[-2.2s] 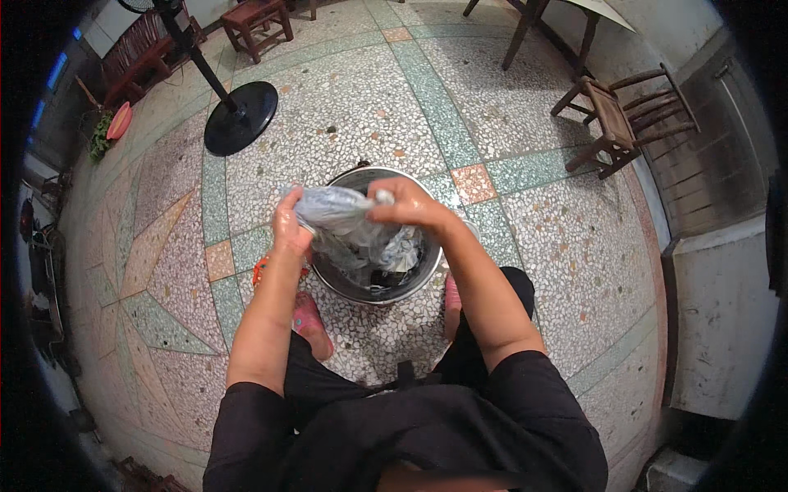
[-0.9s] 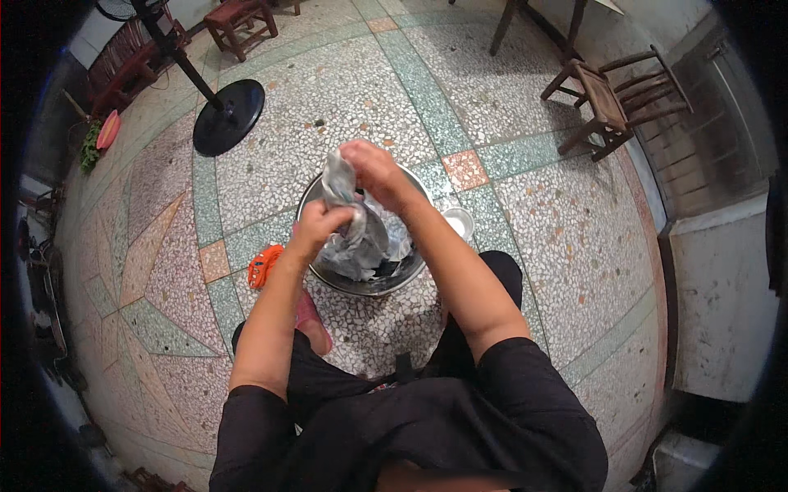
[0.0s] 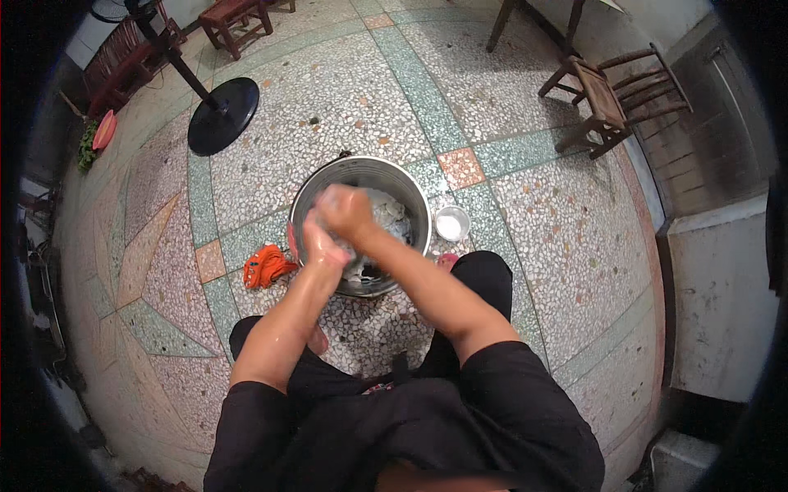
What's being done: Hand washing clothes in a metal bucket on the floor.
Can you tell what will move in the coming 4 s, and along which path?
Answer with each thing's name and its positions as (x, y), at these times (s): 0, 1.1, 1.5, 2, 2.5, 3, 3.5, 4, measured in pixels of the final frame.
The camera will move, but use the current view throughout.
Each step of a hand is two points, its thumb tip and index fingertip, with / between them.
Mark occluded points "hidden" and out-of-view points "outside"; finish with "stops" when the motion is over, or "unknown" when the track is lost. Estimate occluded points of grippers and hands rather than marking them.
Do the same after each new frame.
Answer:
light blue-grey patterned garment: (376, 224) (329, 222) (339, 215) (355, 230) (347, 231) (367, 228) (335, 249) (318, 220)
left hand: (298, 209)/(319, 201) (291, 190)/(310, 182) (297, 207)/(305, 195) (281, 196)/(293, 195) (285, 196)/(292, 208) (304, 208)/(319, 204) (343, 244)/(325, 209) (235, 196)/(247, 190)
right hand: (300, 219)/(309, 217) (344, 185)/(339, 165) (365, 190)/(364, 163) (282, 240)/(286, 220) (281, 237)/(289, 235) (305, 219)/(312, 222) (297, 197)/(299, 205) (348, 213)/(348, 201)

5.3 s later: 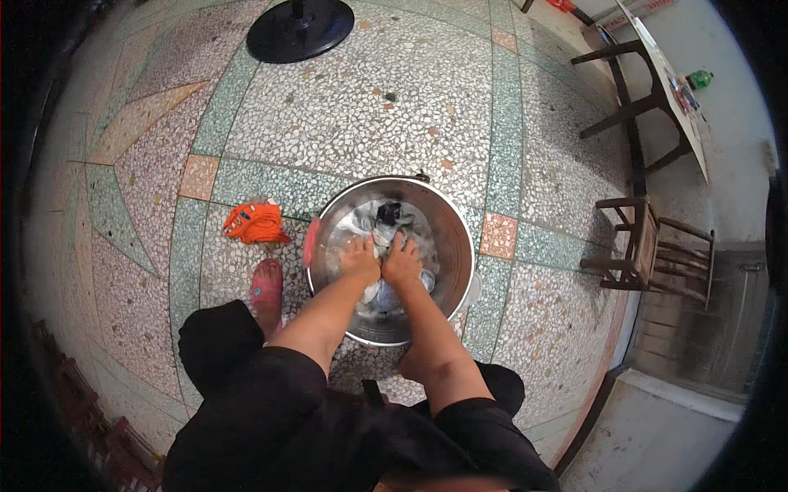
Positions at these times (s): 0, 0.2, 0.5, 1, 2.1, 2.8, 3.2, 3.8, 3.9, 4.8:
light blue-grey patterned garment: (382, 261) (387, 267) (397, 267) (404, 262) (426, 254) (413, 259) (383, 272) (418, 288) (384, 295) (412, 293)
left hand: (378, 260)/(364, 234) (379, 265)/(372, 255) (373, 258)/(369, 250) (420, 243)/(425, 225) (370, 188)/(384, 188) (358, 180)/(380, 179) (372, 184)/(392, 192) (347, 238)/(366, 245) (361, 237)/(385, 242) (344, 232)/(353, 256)
right hand: (383, 257)/(400, 236) (384, 254)/(396, 236) (400, 254)/(400, 245) (428, 222)/(424, 213) (515, 217)/(503, 216) (505, 220)/(490, 217) (396, 265)/(407, 253) (341, 277)/(347, 272) (367, 256)/(371, 259) (336, 307)/(348, 306)

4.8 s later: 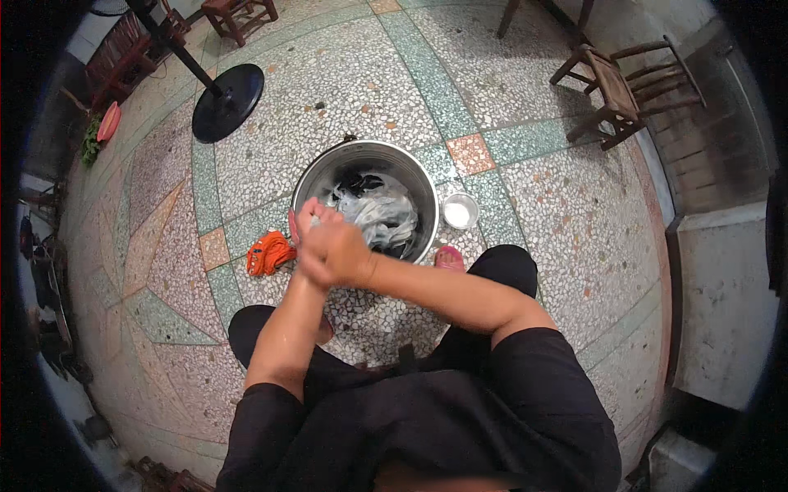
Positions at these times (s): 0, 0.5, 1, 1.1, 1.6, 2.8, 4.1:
light blue-grey patterned garment: (376, 216) (386, 212) (360, 226) (351, 220) (369, 238) (332, 215) (365, 234)
left hand: (309, 202)/(321, 213) (325, 199)/(344, 196) (334, 196)/(351, 195) (310, 194)/(334, 190) (328, 207)/(346, 205) (264, 185)/(283, 177) (325, 195)/(338, 202)
right hand: (310, 245)/(323, 243) (328, 215)/(336, 216) (346, 192)/(354, 192) (349, 184)/(352, 191) (325, 211)/(333, 214) (375, 204)/(376, 200) (330, 193)/(341, 197)

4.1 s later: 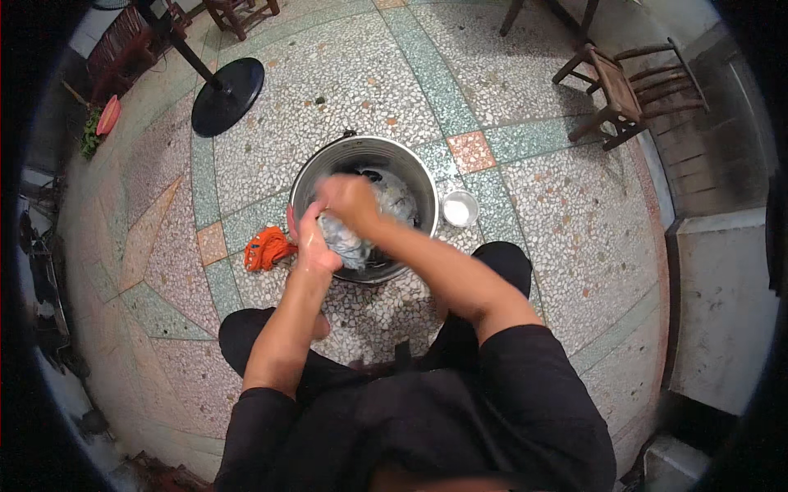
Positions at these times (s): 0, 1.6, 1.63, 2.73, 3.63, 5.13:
light blue-grey patterned garment: (352, 237) (374, 186) (379, 182) (352, 192) (345, 203) (349, 208)
left hand: (310, 199)/(323, 205) (352, 236)/(345, 229) (352, 235)/(344, 230) (272, 195)/(279, 195) (290, 195)/(286, 201) (320, 199)/(322, 192)
right hand: (315, 197)/(327, 199) (403, 114)/(389, 105) (422, 102)/(409, 92) (429, 103)/(419, 104) (372, 152)/(376, 156) (348, 164)/(338, 159)

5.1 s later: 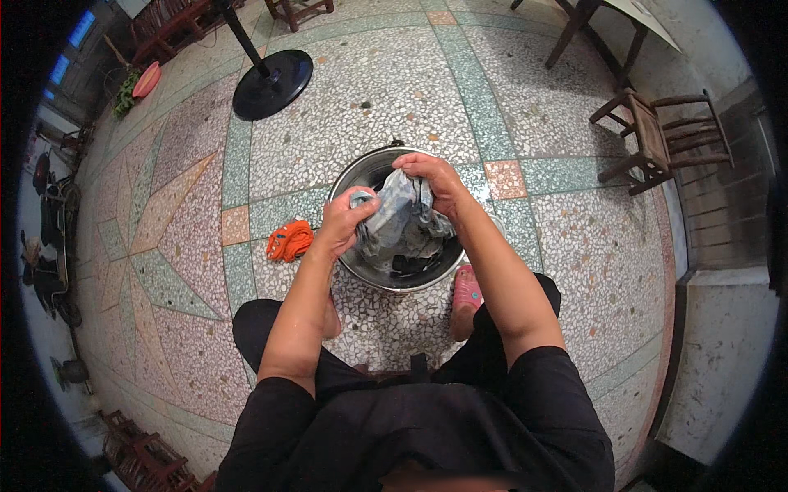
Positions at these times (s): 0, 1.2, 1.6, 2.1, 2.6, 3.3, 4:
light blue-grey patterned garment: (399, 214) (424, 216) (428, 217) (427, 222) (412, 224) (425, 218) (423, 218)
left hand: (373, 199)/(375, 193) (348, 210)/(371, 213) (357, 200)/(370, 198) (353, 213)/(366, 209) (334, 208)/(344, 218) (349, 201)/(359, 200) (345, 211)/(349, 209)
right hand: (407, 172)/(397, 165) (347, 221)/(354, 217) (362, 207)/(371, 202) (365, 204)/(375, 201) (324, 241)/(334, 230) (358, 214)/(366, 209) (360, 208)/(368, 205)

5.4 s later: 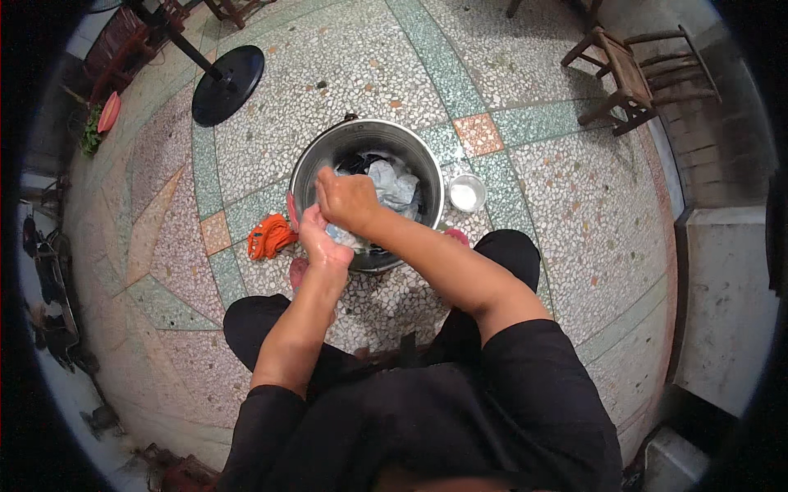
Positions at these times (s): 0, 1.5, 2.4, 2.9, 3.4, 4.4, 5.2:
light blue-grey patterned garment: (389, 191) (344, 216) (339, 193) (376, 202) (373, 205) (370, 198) (353, 188)
left hand: (313, 205)/(331, 194) (280, 184)/(286, 197) (277, 167)/(289, 162) (300, 194)/(324, 193) (340, 186)/(364, 180) (344, 185)/(361, 185) (312, 169)/(331, 165)
right hand: (318, 188)/(326, 183) (325, 196)/(333, 196) (367, 194)/(360, 165) (301, 243)/(306, 233) (361, 166)/(360, 170) (376, 160)/(368, 140) (374, 145)/(376, 148)

